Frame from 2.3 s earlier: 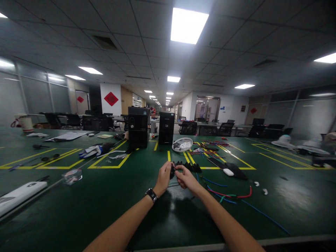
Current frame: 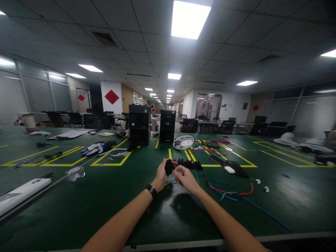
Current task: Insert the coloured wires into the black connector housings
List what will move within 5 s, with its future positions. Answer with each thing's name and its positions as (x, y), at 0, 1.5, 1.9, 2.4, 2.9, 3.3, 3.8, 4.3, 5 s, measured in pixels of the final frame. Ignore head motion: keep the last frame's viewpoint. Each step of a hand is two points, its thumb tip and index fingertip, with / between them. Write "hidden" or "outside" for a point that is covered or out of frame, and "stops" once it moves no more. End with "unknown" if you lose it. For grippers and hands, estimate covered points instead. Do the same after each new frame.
black connector housing: (169, 167) (170, 167) (171, 162) (155, 155) (160, 162) stops
yellow-green wire: (171, 183) (168, 184) (174, 184) (161, 189) (169, 181) stops
blue wire: (216, 181) (216, 181) (216, 181) (216, 181) (224, 183) (208, 179) (185, 173) (178, 181) (177, 180)
left hand: (167, 158)/(172, 160) (169, 158)/(174, 166) (167, 155)/(175, 158) (151, 150)/(155, 150) (158, 152)/(158, 153) (179, 163)/(174, 161) (177, 159)/(175, 158) (174, 162)/(173, 159) (174, 163)/(173, 158)
right hand: (173, 171)/(176, 173) (170, 175)/(172, 182) (174, 170)/(173, 178) (171, 177)/(168, 175) (204, 172)/(203, 173) (189, 165)/(188, 166) (182, 165)/(182, 170) (177, 168)/(179, 174) (177, 167)/(180, 173)

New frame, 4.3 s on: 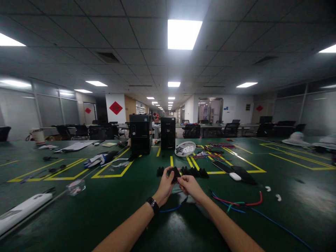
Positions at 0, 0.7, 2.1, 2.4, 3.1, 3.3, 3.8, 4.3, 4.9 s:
black connector housing: (175, 174) (172, 175) (168, 173) (171, 172) (169, 167) (173, 168) hidden hidden hidden
black connector housing: (185, 171) (185, 171) (185, 171) (185, 171) (185, 171) (185, 171) (185, 171) (182, 162) (174, 171)
blue wire: (177, 192) (176, 191) (172, 190) (176, 185) (164, 207) stops
blue wire: (232, 208) (232, 208) (232, 208) (232, 208) (232, 208) (232, 208) (233, 201) hidden hidden
left hand: (173, 171)/(172, 168) (173, 172)/(173, 167) (170, 168)/(172, 162) (174, 172)/(175, 166) (167, 159)/(168, 163) (172, 160)/(173, 165) (182, 167)/(182, 162) (187, 170)/(184, 158) (182, 180)/(175, 164)
right hand: (176, 177)/(179, 183) (176, 176)/(180, 183) (174, 178)/(177, 187) (177, 178)/(180, 187) (177, 184)/(175, 184) (197, 180)/(196, 179) (206, 182)/(199, 182) (193, 172)/(191, 171) (186, 177)/(182, 176)

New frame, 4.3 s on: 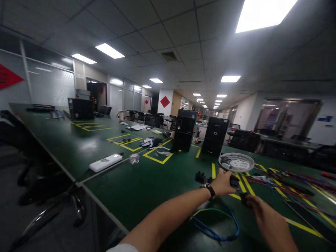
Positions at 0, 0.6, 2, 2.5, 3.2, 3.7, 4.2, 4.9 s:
black connector housing: (234, 181) (223, 189) (216, 191) (216, 191) (217, 193) (212, 189) (194, 170) (218, 193)
blue wire: hidden hidden (220, 216) (217, 214) (213, 214) (213, 212) (202, 220) (206, 228)
left hand: (239, 195)/(236, 177) (235, 209)/(225, 181) (213, 181)/(222, 185) (213, 182)/(223, 184) (222, 189)/(223, 185) (206, 176)/(211, 181) (181, 160)/(192, 165) (209, 178)/(214, 184)
right hand: (251, 204)/(245, 199) (237, 205)/(230, 199) (224, 201)/(224, 200) (221, 201)/(226, 202) (217, 201)/(221, 200) (221, 201)/(220, 213) (210, 210)/(209, 221) (221, 200)/(219, 184)

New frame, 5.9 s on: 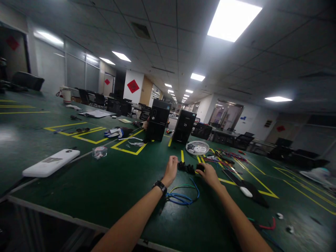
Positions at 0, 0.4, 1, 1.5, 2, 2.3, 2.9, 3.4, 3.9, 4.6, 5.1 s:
black connector housing: (200, 168) (196, 169) (190, 170) stops
black connector housing: (214, 178) (214, 178) (214, 178) (214, 178) (214, 178) (214, 178) (214, 178) (214, 178) (210, 175) (206, 171) (214, 174)
red wire: (267, 227) (267, 227) (271, 231) (202, 173) (205, 193) (206, 194) (206, 195) (208, 197) (207, 165) (211, 196) (211, 196)
left hand: (176, 157)/(177, 159) (176, 157)/(183, 161) (170, 158)/(176, 161) (170, 157)/(175, 159) (171, 157)/(175, 160) (171, 158)/(175, 160) (174, 160)/(176, 160) (179, 163)/(181, 164) unknown
right hand: (197, 170)/(198, 164) (189, 176)/(188, 161) (229, 208)/(226, 210) (205, 176)/(199, 170) (184, 176)/(178, 167) (184, 177)/(178, 168) (184, 179)/(177, 169) (180, 180)/(178, 177) (205, 169)/(202, 170) (202, 175)/(200, 165) (212, 176)/(210, 170)

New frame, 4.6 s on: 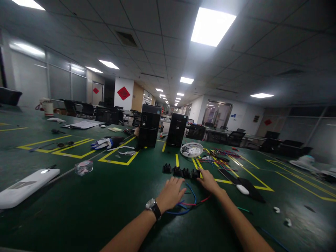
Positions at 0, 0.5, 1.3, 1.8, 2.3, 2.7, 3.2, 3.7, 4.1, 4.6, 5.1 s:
black connector housing: (202, 174) (211, 176) (175, 181) (170, 176) (172, 177) (172, 179) (172, 175) (176, 174) (164, 171) (173, 170) (174, 171)
short green wire: (244, 209) (244, 209) (236, 210) (179, 199) (177, 198) (176, 198) (176, 198) (182, 198) stops
left hand: (186, 190)/(186, 182) (189, 188)/(190, 182) (172, 170)/(175, 171) (167, 168)/(170, 167) (169, 168)/(171, 168) (171, 169)/(172, 168) (171, 169)/(172, 169) (171, 166)/(171, 166) (155, 162)/(159, 164) (181, 178)/(180, 174) (172, 174)/(175, 170)
right hand: (198, 179)/(195, 168) (207, 178)/(205, 172) (233, 212)/(227, 211) (181, 183)/(178, 179) (180, 185)/(176, 177) (179, 188)/(174, 179) (176, 186)/(171, 178) (182, 182)/(177, 178) (169, 195)/(168, 190) (200, 181)/(198, 168) (207, 178)/(205, 170)

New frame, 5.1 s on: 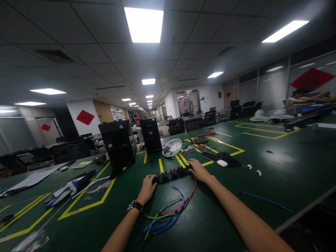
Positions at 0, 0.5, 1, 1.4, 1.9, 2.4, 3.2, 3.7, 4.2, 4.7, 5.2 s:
black connector housing: (156, 180) (171, 180) (147, 191) (144, 189) (145, 191) (146, 192) (148, 195) (143, 197) (141, 197) (148, 195) (126, 192)
long blue wire: (267, 200) (249, 194) (170, 197) (154, 216) (154, 216) (156, 216) (156, 222) (154, 220) (148, 226) (158, 226) (148, 227)
left hand: (156, 183)/(158, 177) (171, 185)/(171, 176) (152, 195)/(146, 181) (149, 192)/(143, 179) (151, 194)/(144, 180) (153, 196)/(144, 178) (154, 201)/(148, 180) (139, 184)/(136, 175) (137, 183)/(138, 178) (144, 181)/(141, 173) (114, 185)/(116, 183)
right hand: (189, 169)/(185, 163) (254, 195)/(246, 189) (185, 183)/(180, 181) (158, 189)/(150, 185) (159, 191)/(151, 187) (161, 194)/(153, 189) (162, 198)/(151, 196) (157, 199)/(146, 196) (149, 206)/(142, 200) (157, 196)/(152, 198) (152, 224)/(150, 208)

